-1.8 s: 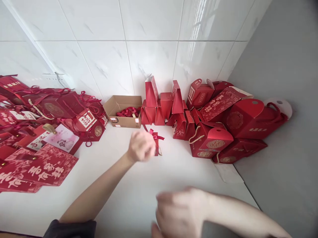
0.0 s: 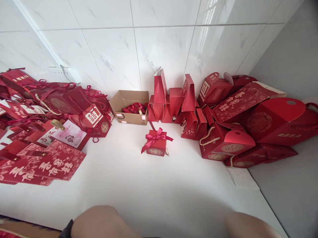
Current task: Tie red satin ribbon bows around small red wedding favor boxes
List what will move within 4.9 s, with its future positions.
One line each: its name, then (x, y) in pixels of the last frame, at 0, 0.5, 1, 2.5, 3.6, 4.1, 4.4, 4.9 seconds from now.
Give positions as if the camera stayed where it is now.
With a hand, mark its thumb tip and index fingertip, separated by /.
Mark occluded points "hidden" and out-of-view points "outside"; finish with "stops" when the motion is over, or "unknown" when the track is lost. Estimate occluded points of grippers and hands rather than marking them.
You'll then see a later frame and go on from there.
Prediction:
small red favor box with satin bow and gold cord handle: (157, 143) (157, 143) (157, 143) (158, 150) (159, 157) stops

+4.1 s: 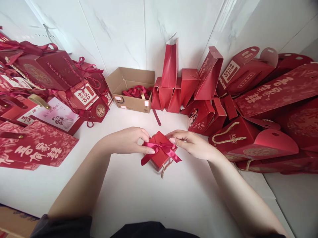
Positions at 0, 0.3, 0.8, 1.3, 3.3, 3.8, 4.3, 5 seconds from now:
right hand: (171, 140)/(168, 147) (170, 143)/(174, 154) (173, 141)/(178, 149) (171, 144)/(177, 150) (174, 144)/(178, 153) (172, 142)/(172, 148) (167, 151)/(172, 151) (175, 154)/(183, 159)

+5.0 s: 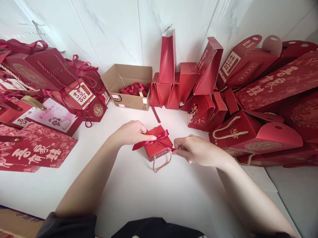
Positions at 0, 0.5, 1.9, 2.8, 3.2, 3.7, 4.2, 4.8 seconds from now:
small red favor box with satin bow and gold cord handle: (158, 143) (157, 141) (157, 141) (162, 136) (155, 120) (159, 128) (160, 126) (160, 126)
left hand: (156, 139)/(140, 140) (151, 129)/(139, 135) (147, 137)/(148, 119) (163, 154)/(151, 130) (154, 134)/(146, 114) (159, 140)/(151, 119) (159, 138)/(152, 119) (159, 137)/(150, 117)
right hand: (175, 152)/(183, 157) (191, 148)/(191, 152) (185, 137)/(182, 139) (184, 142)/(173, 132) (182, 124)/(170, 121) (172, 133)/(171, 120) (171, 132)/(170, 122) (174, 131)/(176, 123)

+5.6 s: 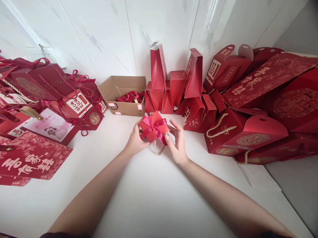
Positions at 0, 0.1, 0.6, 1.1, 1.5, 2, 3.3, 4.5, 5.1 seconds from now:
left hand: (154, 140)/(145, 122) (154, 139)/(145, 122) (154, 140)/(145, 122) (155, 141)/(147, 124) (156, 141)/(148, 122) (154, 143)/(152, 125) (130, 122)/(142, 121) (147, 130)/(148, 126) (130, 123)/(147, 124)
right hand: (167, 137)/(172, 121) (165, 138)/(167, 123) (166, 136)/(172, 119) (171, 130)/(166, 123) (169, 131)/(165, 126) (176, 127)/(166, 121) (162, 137)/(165, 121) (164, 134)/(166, 124) (166, 132)/(164, 126)

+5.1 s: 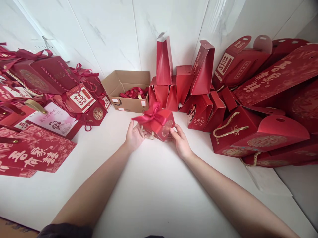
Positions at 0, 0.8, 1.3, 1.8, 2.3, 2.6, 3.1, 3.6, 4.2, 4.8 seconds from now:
small red favor box with satin bow and gold cord handle: (159, 124) (156, 139) (153, 149) (157, 157) (159, 148) (155, 150) (155, 153) (160, 158) (170, 165) (171, 166)
left hand: (133, 118)/(150, 120) (151, 127)/(148, 117) (153, 129)/(153, 124) (152, 128)/(159, 128) (149, 128)/(159, 127) (152, 130)/(155, 125) (154, 140)/(162, 131) (160, 155)/(163, 149) (163, 165)/(157, 163) (160, 158)/(144, 159)
right hand: (171, 129)/(168, 123) (172, 132)/(174, 127) (167, 140)/(162, 132) (172, 133)/(164, 132) (169, 132)/(167, 131) (167, 134)/(168, 131) (171, 127)/(171, 132) (171, 155)/(175, 155) (179, 158)/(188, 166) (178, 159)/(188, 161)

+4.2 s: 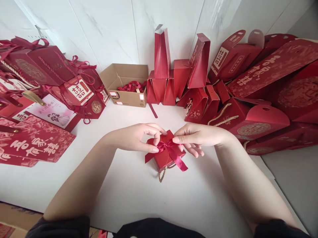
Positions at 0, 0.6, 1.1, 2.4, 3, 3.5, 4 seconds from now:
small red favor box with satin bow and gold cord handle: (165, 151) (166, 152) (167, 146) (169, 145) (168, 145) (168, 144) (169, 140)
left hand: (159, 150)/(153, 149) (157, 146)/(142, 147) (157, 157)/(145, 155) (158, 148)/(145, 147) (161, 142)/(149, 151) (158, 142)/(145, 145) (160, 147)/(148, 153)
right hand: (174, 143)/(182, 151) (173, 145)/(182, 147) (172, 143)/(181, 147) (176, 140)/(185, 142) (172, 137)/(184, 145) (174, 137)/(183, 142) (174, 124)/(185, 135)

